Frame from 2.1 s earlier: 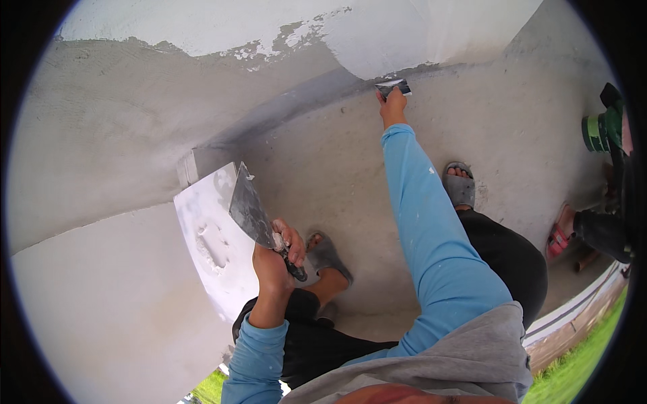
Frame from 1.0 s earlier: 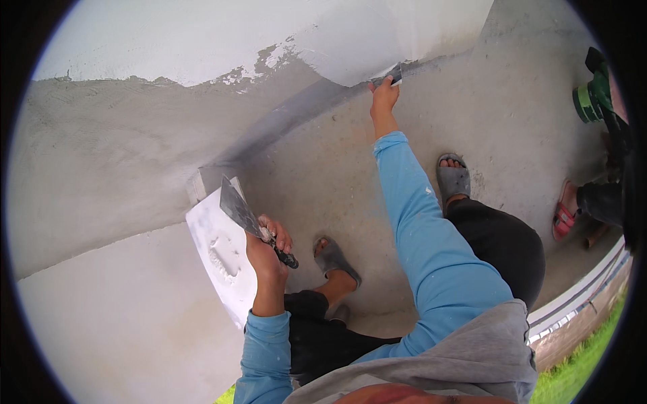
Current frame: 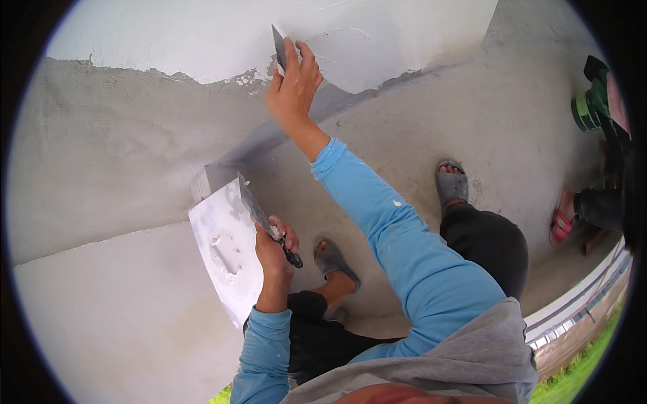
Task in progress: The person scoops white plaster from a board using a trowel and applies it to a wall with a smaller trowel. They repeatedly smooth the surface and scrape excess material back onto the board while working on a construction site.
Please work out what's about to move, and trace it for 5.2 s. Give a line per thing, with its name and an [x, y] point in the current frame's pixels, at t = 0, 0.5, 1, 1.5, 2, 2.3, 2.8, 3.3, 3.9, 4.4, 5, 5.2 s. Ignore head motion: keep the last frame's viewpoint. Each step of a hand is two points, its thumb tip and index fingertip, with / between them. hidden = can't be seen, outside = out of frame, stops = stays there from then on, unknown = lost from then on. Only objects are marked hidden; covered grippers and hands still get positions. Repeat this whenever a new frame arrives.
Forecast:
wide putty knife with black handle: [258, 214] [260, 217] [261, 211] [263, 217] [254, 218] [254, 218] [233, 219] [218, 208] [162, 259] [257, 310] [236, 257] [231, 251]
small rectangular metal scraper: [279, 48] [385, 88] [291, 39] [371, 96] [257, 63] [363, 102] [317, 54] [193, 118] [318, 217] [338, 194] stops
left hand: [258, 215]/[281, 231] [266, 218]/[283, 233] [265, 215]/[285, 230] [268, 219]/[286, 234] [259, 218]/[280, 234] [265, 219]/[283, 235] [228, 225]/[259, 234] [208, 220]/[245, 234] [164, 275]/[203, 275] [259, 319]/[271, 322] [250, 265]/[256, 271] [243, 260]/[252, 264]
right hand: [284, 65]/[305, 38] [382, 83]/[384, 84] [280, 59]/[309, 34] [373, 90]/[373, 91] [253, 86]/[276, 56] [366, 98]/[362, 96] [298, 59]/[326, 55] [202, 128]/[192, 108] [367, 223]/[311, 224] [354, 201]/[332, 182] [353, 200]/[337, 183] [356, 200]/[340, 182]

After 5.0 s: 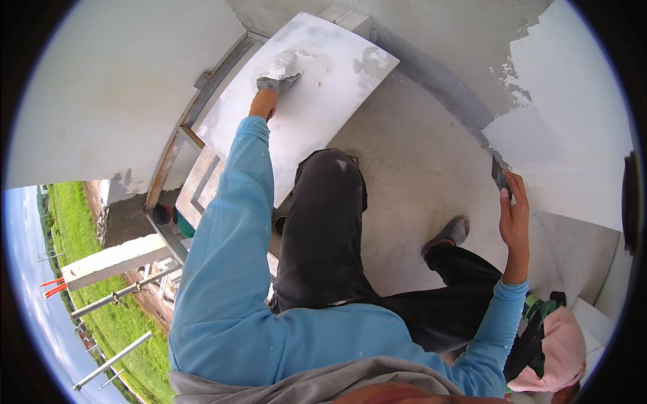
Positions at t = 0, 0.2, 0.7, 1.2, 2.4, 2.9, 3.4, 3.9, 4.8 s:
wide putty knife with black handle: [276, 84] [283, 76] [288, 84] [284, 101] [474, 69] [473, 82] stops
left hand: [275, 103]/[274, 112] [281, 94]/[282, 104] [281, 94]/[285, 104] [274, 113]/[283, 123] [464, 103]/[453, 75] [479, 111]/[466, 100] [473, 113]/[461, 112] [474, 111]/[468, 103] [473, 112]/[469, 101]

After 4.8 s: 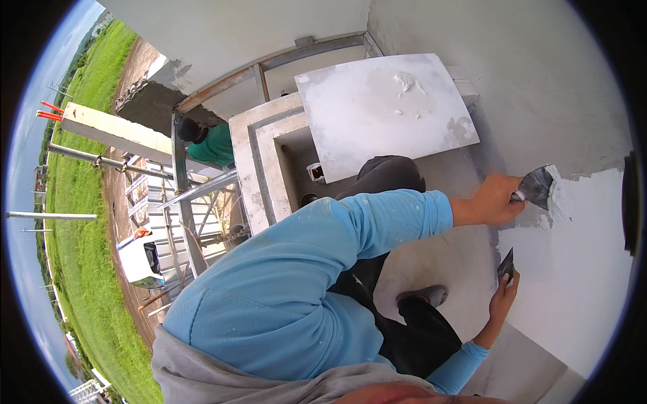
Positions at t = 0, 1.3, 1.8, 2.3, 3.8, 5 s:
wide putty knife with black handle: [535, 188] [535, 189] [532, 188] [529, 181] [453, 248] [494, 234]
small rectangular metal scraper: [505, 266] [507, 266] [508, 267] [508, 267] [500, 288] [507, 285]
left hand: [524, 204]/[526, 196] [524, 205]/[526, 198] [525, 206]/[523, 199] [522, 204]/[524, 195] [461, 231]/[469, 240] [471, 240]/[470, 233]
right hand: [509, 274]/[511, 267] [510, 275]/[512, 266] [510, 276]/[512, 266] [509, 277]/[512, 266] [506, 292]/[507, 286] [510, 286]/[510, 276]

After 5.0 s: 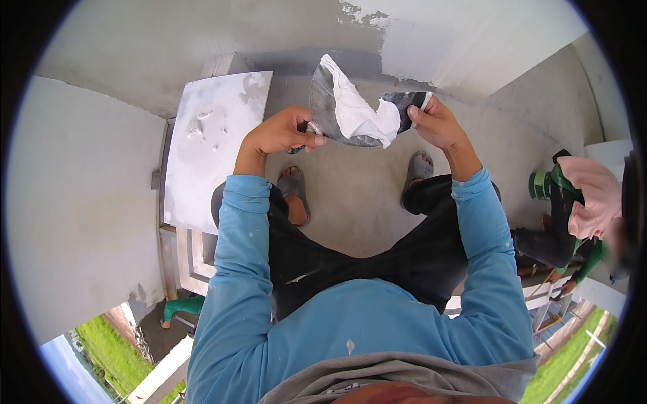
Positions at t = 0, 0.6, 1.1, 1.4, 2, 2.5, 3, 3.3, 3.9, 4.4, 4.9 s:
wide putty knife with black handle: [332, 111] [287, 52] [258, 53] [268, 50] [276, 51] [284, 49] [285, 51] [275, 46] [283, 49] stops
small rectangular metal scraper: [404, 109] [388, 61] [369, 86] [373, 84] [380, 32] [368, 72] [367, 56] [344, 7] [377, 77] outside [394, 86]
left hand: [325, 144]/[320, 140] [302, 78]/[302, 80] [274, 73]/[277, 71] [282, 74]/[285, 69] [293, 73]/[295, 71] [298, 71]/[300, 73] [299, 75]/[302, 73] [291, 70]/[292, 68] [298, 72]/[298, 73] stops
right hand: [406, 106]/[395, 102] [400, 63]/[392, 56] [375, 87]/[376, 86] [379, 85]/[378, 86] [368, 24]/[384, 32] [370, 71]/[367, 71] [361, 46]/[371, 52] [330, 8]/[354, 13] [379, 71]/[381, 73] outside/[380, 4] [397, 84]/[396, 84]

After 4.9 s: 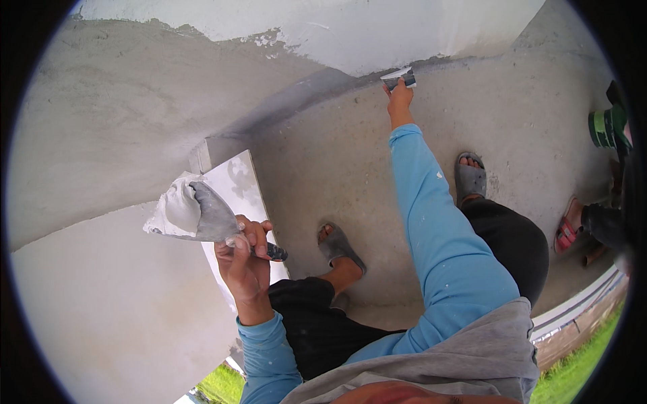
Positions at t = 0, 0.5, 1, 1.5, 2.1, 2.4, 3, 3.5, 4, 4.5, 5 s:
wide putty knife with black handle: [205, 215] [205, 216] [211, 216] [209, 218] [211, 209] [212, 214] [187, 209] [229, 216] [190, 218] [186, 224] [192, 192]
small rectangular metal scraper: [398, 79] [394, 26] [311, 66] [372, 52] [357, 82] [358, 66] [283, 122] [260, 191] [336, 101] [347, 92] [337, 29]
left hand: [240, 240]/[243, 224] [240, 243]/[245, 228] [245, 241]/[250, 229] [246, 240]/[248, 230] [243, 241]/[247, 230] [245, 241]/[247, 229] [218, 222]/[223, 218] [222, 228]/[213, 205] [212, 216]/[216, 217] [216, 221]/[219, 218] [212, 212]/[224, 216]
right hand: [401, 76]/[400, 75] [372, 27]/[395, 28] [308, 75]/[322, 62] [354, 50]/[375, 48] [353, 81]/[353, 81] [342, 63]/[358, 61] [293, 117]/[287, 114] [268, 177]/[264, 176] [344, 101]/[342, 94] [348, 91]/[351, 90] [311, 58]/[313, 54]

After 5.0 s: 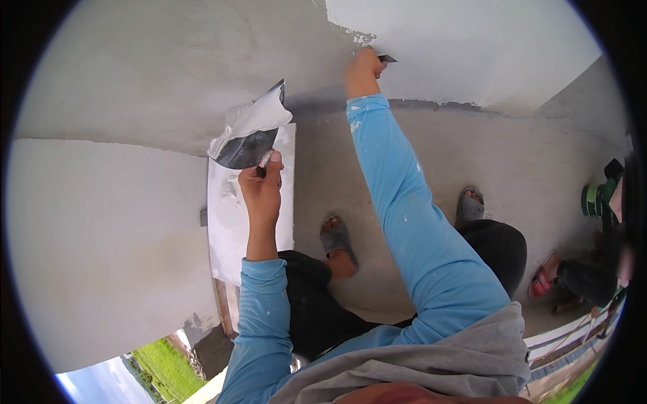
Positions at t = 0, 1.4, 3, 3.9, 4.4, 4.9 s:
wide putty knife with black handle: [253, 139] [238, 146] [251, 138] [289, 141] [369, 158] [230, 148]
small rectangular metal scraper: [385, 59] [360, 53] outside [416, 140] [422, 177] [381, 116]
left hand: [266, 161]/[271, 171] [264, 159]/[269, 167] [279, 155]/[275, 159] [329, 171]/[321, 160] [333, 184]/[341, 148] [248, 181]/[234, 163]
right hand: [358, 76]/[360, 73] [345, 47]/[358, 54] outside [437, 143]/[427, 128] [433, 173]/[413, 155] [384, 115]/[384, 109]

